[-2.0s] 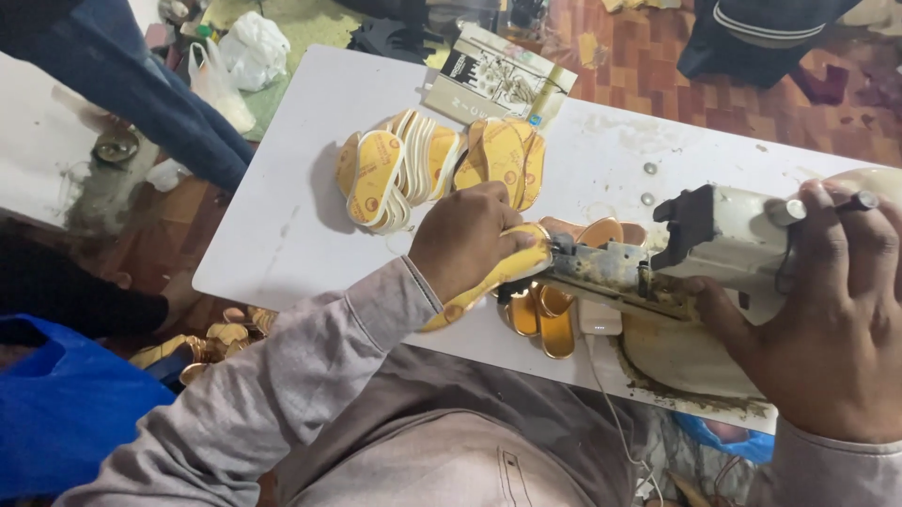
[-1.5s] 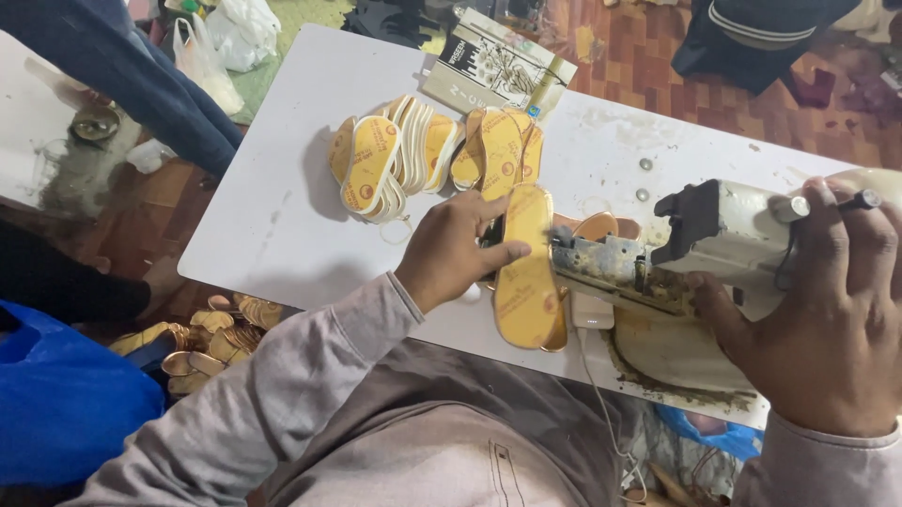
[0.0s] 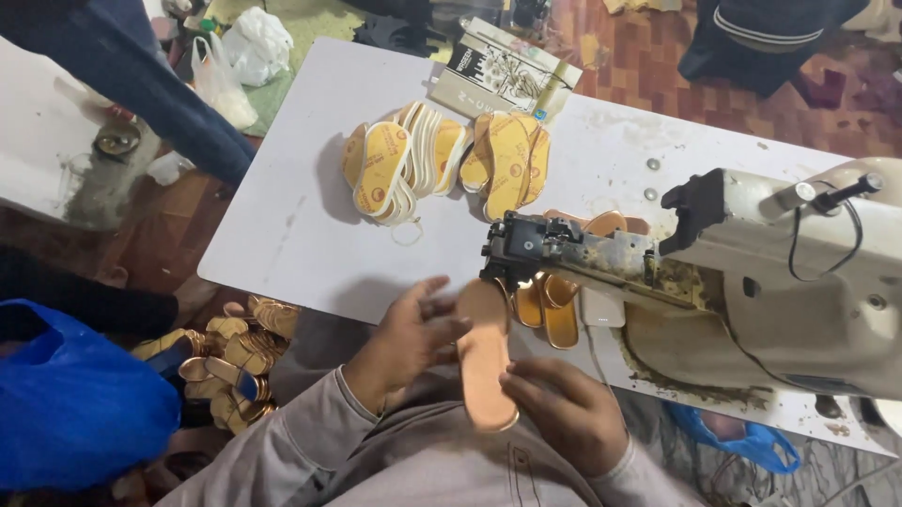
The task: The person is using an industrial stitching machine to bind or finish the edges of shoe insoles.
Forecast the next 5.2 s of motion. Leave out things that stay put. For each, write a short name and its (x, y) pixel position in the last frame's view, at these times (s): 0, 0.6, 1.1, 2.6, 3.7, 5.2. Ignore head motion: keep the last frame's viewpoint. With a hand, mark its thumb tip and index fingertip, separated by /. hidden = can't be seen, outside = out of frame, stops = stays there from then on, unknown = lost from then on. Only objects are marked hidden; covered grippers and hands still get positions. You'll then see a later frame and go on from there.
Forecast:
yellow insole with rose-gold face: (486, 355) (566, 308) (563, 296) hidden hidden hidden
yellow insole with rose-gold face: (379, 169) (380, 166) (396, 173) (537, 307) (529, 250) (502, 206)
left hand: (468, 318)/(448, 282) (372, 199)/(360, 150) (429, 208)/(368, 151) (518, 313)/(526, 289) (525, 242)/(515, 218) (511, 200)/(489, 208)
right hand: (511, 396)/(507, 380) (565, 351)/(564, 358) (550, 383)/(526, 350) (588, 324)/(535, 317) (759, 259)/(897, 157) (717, 239)/(804, 164)

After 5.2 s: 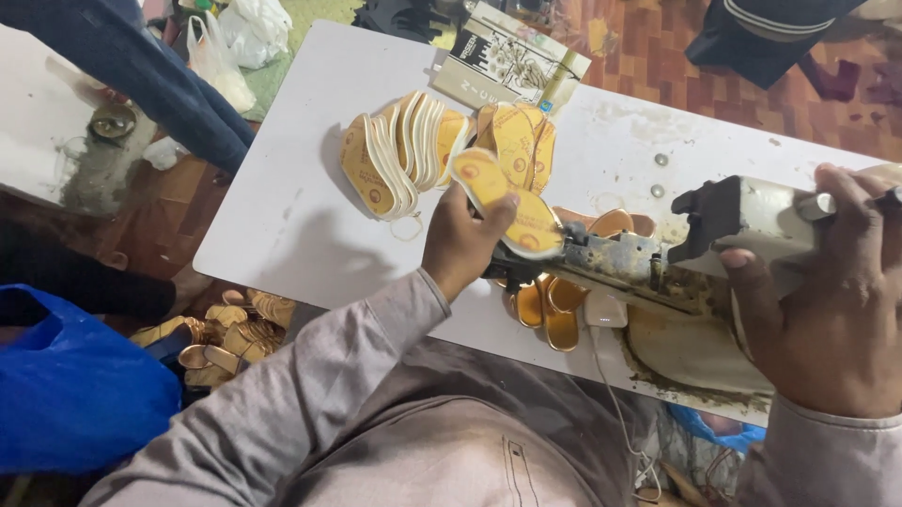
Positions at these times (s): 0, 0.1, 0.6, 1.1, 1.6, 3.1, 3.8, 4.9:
yellow insole with rose-gold face: (506, 206) (500, 213) (509, 223) (510, 242) (528, 266) (495, 209) (514, 278) (560, 390)
left hand: (515, 200)/(492, 206) (511, 210)/(485, 212) (533, 219)/(510, 181) (543, 223)/(532, 218) (537, 258)/(506, 226) (508, 218)/(422, 166) (549, 253)/(514, 243) (562, 310)/(594, 326)
right hand: (731, 251)/(828, 175) (736, 249)/(827, 177) (733, 249)/(825, 180) (732, 244)/(833, 175) (728, 243)/(824, 175) (729, 242)/(828, 172) (731, 242)/(832, 175) (586, 364)/(603, 349)

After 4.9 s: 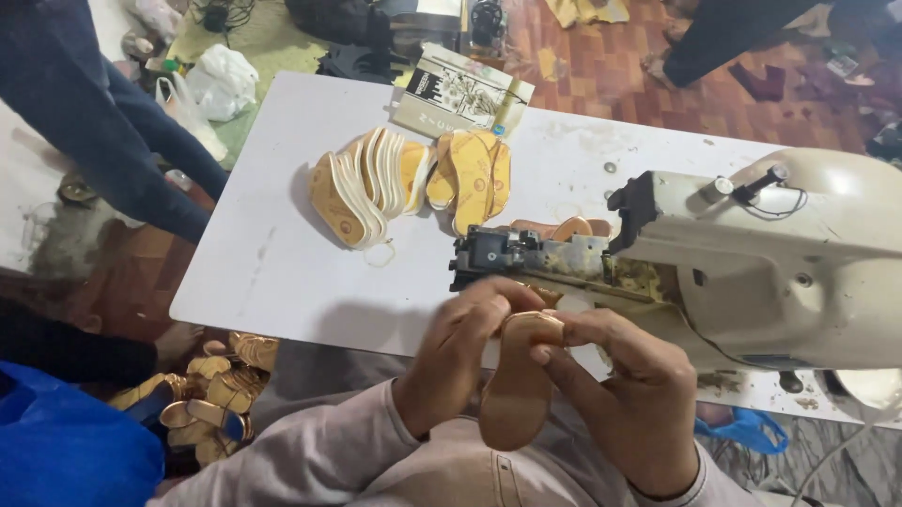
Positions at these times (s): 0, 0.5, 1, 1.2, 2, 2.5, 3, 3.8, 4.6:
yellow insole with rose-gold face: (519, 380) (507, 380) (498, 380) (499, 380) (487, 353) (484, 362) (517, 359) (540, 320) (540, 320)
yellow insole with rose-gold face: hidden hidden hidden hidden hidden hidden hidden (335, 194) (487, 315)
left hand: (509, 304)/(542, 317) (526, 328)/(538, 317) (513, 318)/(526, 312) (515, 318)/(533, 315) (490, 293)/(494, 283) (478, 294)/(482, 294) (354, 229)/(367, 242) (346, 233)/(278, 184) (469, 319)/(487, 298)
right hand: (537, 351)/(550, 335) (550, 328)/(555, 321) (548, 344)/(541, 317) (538, 340)/(557, 317) (520, 352)/(511, 322) (495, 381)/(493, 389) (534, 365)/(552, 388) (495, 381)/(527, 395) (522, 339)/(498, 335)

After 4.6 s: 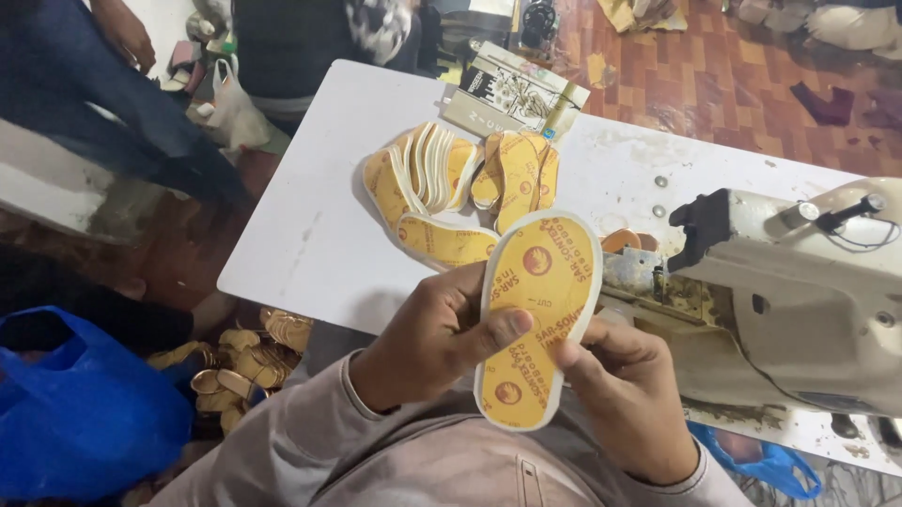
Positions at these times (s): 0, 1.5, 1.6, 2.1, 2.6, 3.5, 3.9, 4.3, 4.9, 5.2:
yellow insole with rose-gold face: (536, 318) (547, 265) (544, 263) (538, 234) (497, 226) (518, 253) (512, 274) (535, 273) (507, 226) (493, 230)
left hand: (522, 320)/(537, 301) (546, 265)/(534, 252) (547, 269)/(510, 254) (543, 233)/(529, 227) (517, 239)/(489, 249) (544, 246)/(539, 233) (547, 255)/(519, 253) (552, 285)/(522, 252) (514, 216)/(489, 228) (505, 226)/(497, 227)
right hand: (568, 346)/(542, 340) (720, 277)/(816, 187) (714, 268)/(816, 184) (712, 255)/(803, 194) (712, 254)/(797, 192) (713, 252)/(805, 193) (714, 252)/(806, 188) (710, 251)/(804, 189) stops

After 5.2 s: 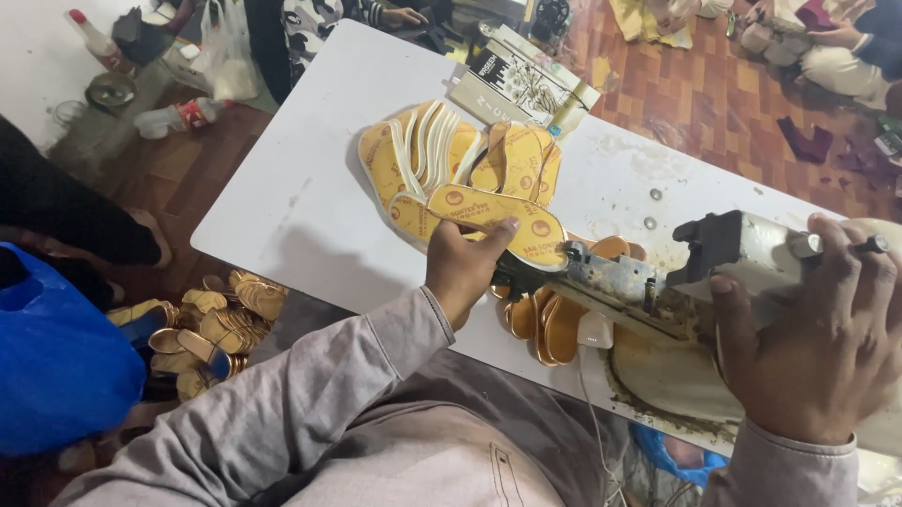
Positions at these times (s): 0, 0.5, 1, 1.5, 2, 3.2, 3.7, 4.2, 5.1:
yellow insole with rose-gold face: (500, 223) (514, 237) (518, 286) (516, 204) (492, 324) (528, 413) (524, 377) (508, 401) (598, 354)
yellow insole with white border: (414, 218) (414, 218) (414, 218) (414, 218) (414, 218) (414, 218) (414, 218) (414, 218) (410, 260)
left hand: (515, 220)/(504, 220) (550, 233)/(545, 203) (546, 271)/(517, 242) (512, 178)/(508, 187) (500, 312)/(527, 285) (564, 351)/(563, 354) (531, 307)/(521, 270) (503, 320)/(502, 330) (423, 274)/(418, 240)
right hand: (723, 269)/(820, 222) (722, 279)/(820, 231) (725, 274)/(827, 226) (789, 304)/(862, 282) (571, 365)/(567, 362) (593, 359)/(579, 356) (521, 408)/(506, 389) (527, 413)/(510, 387) (600, 391)/(612, 432)

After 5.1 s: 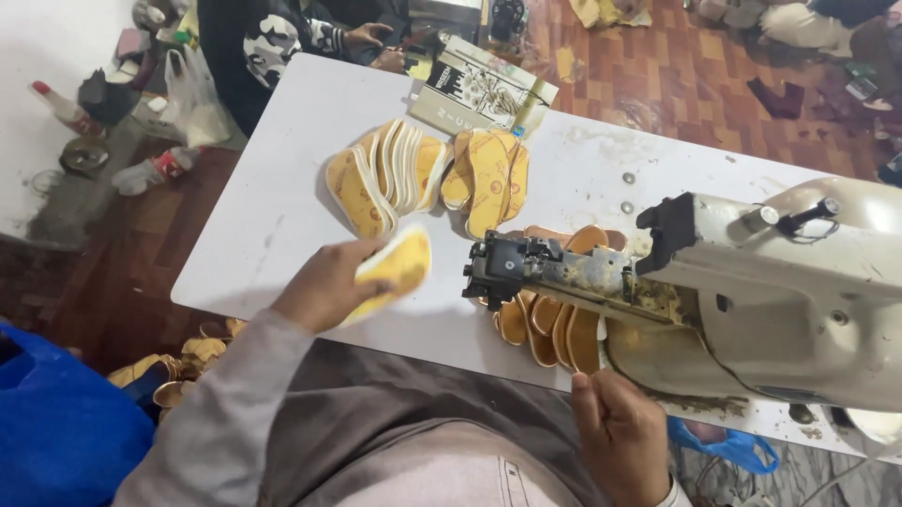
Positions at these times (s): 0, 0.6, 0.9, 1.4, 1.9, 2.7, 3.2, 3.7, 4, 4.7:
yellow insole with white border: (381, 277) (511, 298) (514, 329) (548, 363) (539, 310) (507, 253) (489, 219) (460, 235) (481, 246) (500, 281)
left hand: (396, 289)/(389, 255) (448, 316)/(469, 249) (512, 333)/(514, 321) (548, 362)/(544, 344) (526, 324)/(520, 302) (511, 241)/(487, 223) (489, 205)/(475, 212) (469, 232)/(423, 225) (505, 231)/(502, 210) (505, 266)/(482, 244)
right hand: (581, 380)/(600, 420) (524, 365)/(536, 348) (556, 351)/(530, 364) (570, 370)/(528, 366) (588, 345)/(592, 319) (666, 260)/(775, 185) (666, 253)/(765, 189) stops

